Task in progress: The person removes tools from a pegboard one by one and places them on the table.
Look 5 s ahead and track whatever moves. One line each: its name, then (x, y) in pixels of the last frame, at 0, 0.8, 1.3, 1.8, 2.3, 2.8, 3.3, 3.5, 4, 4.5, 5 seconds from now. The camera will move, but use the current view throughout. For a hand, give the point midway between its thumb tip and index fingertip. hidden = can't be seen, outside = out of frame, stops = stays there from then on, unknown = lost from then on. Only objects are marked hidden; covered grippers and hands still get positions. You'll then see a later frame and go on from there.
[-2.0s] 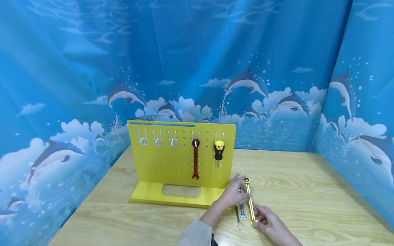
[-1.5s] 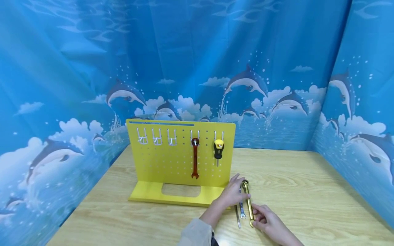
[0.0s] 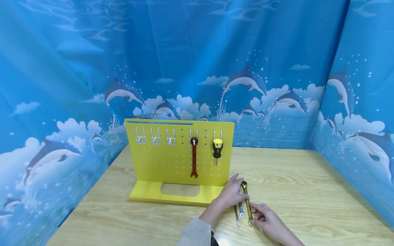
red combination wrench: (194, 158) (194, 158) (194, 158) (194, 158) (194, 158) (194, 158) (198, 163) (198, 164) (199, 167) (202, 170) (209, 172)
left hand: (246, 187) (245, 187) (246, 186) (247, 180) (218, 172) (193, 158) (194, 156) (193, 155) (194, 153) (196, 156) (203, 157)
right hand: (250, 212) (249, 212) (250, 210) (247, 204) (225, 189) (202, 178) (200, 183) (200, 185) (201, 188) (205, 192) (213, 194)

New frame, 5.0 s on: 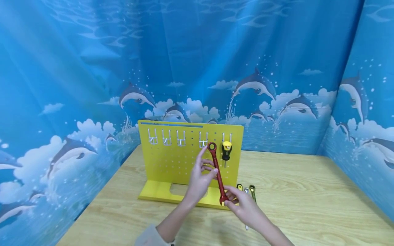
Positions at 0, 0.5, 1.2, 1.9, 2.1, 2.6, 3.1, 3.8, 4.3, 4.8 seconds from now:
red combination wrench: (218, 174) (234, 178) (254, 182) (266, 190) (266, 193) (265, 198) (264, 201) (265, 203) stops
left hand: (212, 158) (229, 161) (251, 164) (262, 166) (263, 169) (263, 177) (261, 183) (262, 186) stops
right hand: (221, 195) (236, 200) (255, 204) (266, 212) (268, 214) (267, 218) stops

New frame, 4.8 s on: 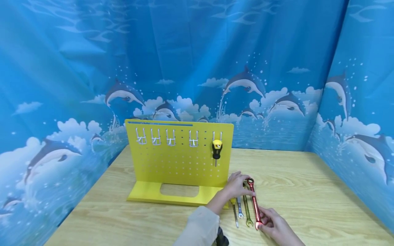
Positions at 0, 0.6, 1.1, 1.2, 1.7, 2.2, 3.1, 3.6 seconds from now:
left hand: (252, 186) (251, 188) (251, 188) (252, 188) (252, 179) (236, 169) (218, 146) (219, 147)
right hand: (257, 216) (257, 216) (257, 216) (258, 215) (259, 203) (240, 180) (217, 159) (217, 161)

